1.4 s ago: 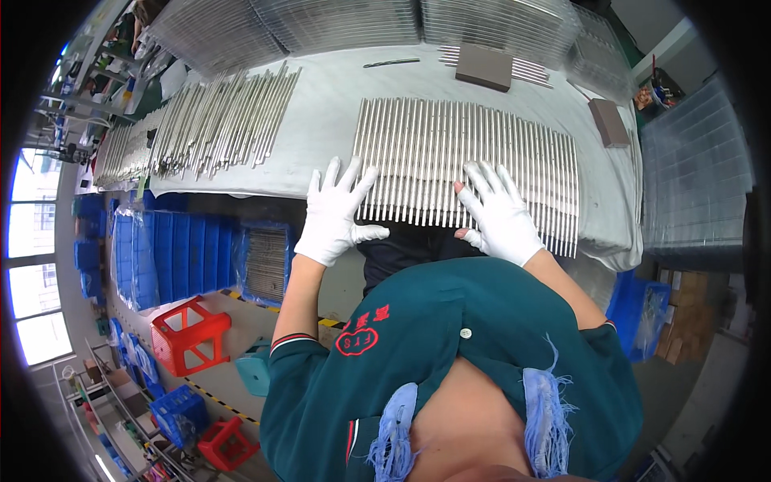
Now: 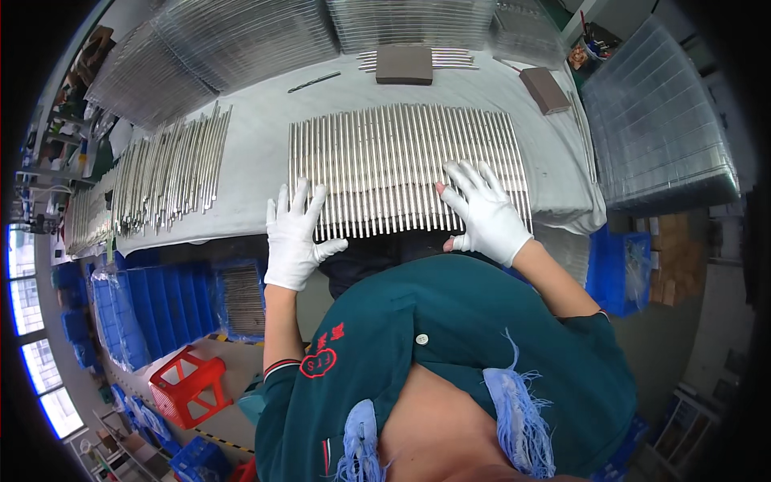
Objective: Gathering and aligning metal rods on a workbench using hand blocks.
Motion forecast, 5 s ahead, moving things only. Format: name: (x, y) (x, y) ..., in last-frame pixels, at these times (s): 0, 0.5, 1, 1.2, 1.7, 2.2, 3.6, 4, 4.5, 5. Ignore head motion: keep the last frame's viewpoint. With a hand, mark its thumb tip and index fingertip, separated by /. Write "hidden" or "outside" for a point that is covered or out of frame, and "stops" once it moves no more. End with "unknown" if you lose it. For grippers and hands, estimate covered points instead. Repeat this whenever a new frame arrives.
left hand: (352, 246)/(320, 185) (354, 246)/(321, 184) (354, 245)/(321, 182) (354, 246)/(322, 185) (289, 247)/(260, 221) (259, 259)/(268, 244) (341, 249)/(324, 239) stops
right hand: (448, 247)/(441, 184) (443, 240)/(438, 181) (409, 243)/(399, 184) (409, 241)/(399, 184) unknown

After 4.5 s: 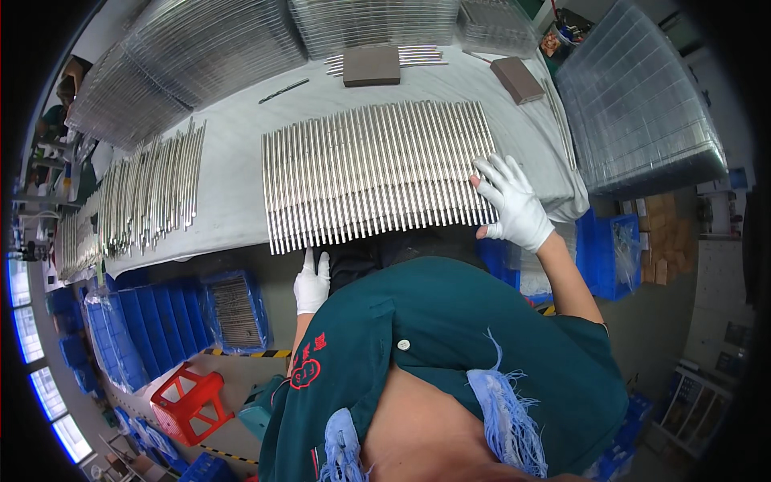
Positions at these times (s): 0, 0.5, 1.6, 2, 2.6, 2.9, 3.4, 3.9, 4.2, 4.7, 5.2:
brown sanding block: (517, 80) (517, 80) (509, 79) (501, 90) (504, 117) (509, 116) (516, 71) (520, 73) (525, 62) (528, 75) (515, 77)
left hand: (323, 255)/(306, 247) (321, 255)/(304, 245) (485, 218)/(490, 174) (484, 223)/(494, 186) (494, 229)/(501, 191) (493, 228)/(500, 190) (503, 239)/(516, 195) (499, 229)/(503, 189) (399, 193)/(378, 149) (300, 246)/(260, 215) (281, 219)/(258, 195)
right hand: (474, 240)/(470, 174) (488, 214)/(494, 142) (510, 94)/(534, 65) (501, 104)/(515, 77) (508, 122)/(496, 93) (515, 122)/(510, 92) (515, 84)/(538, 67) (521, 84)/(544, 69) (526, 75)/(545, 64) (533, 85)/(552, 77) (523, 85)/(542, 75)

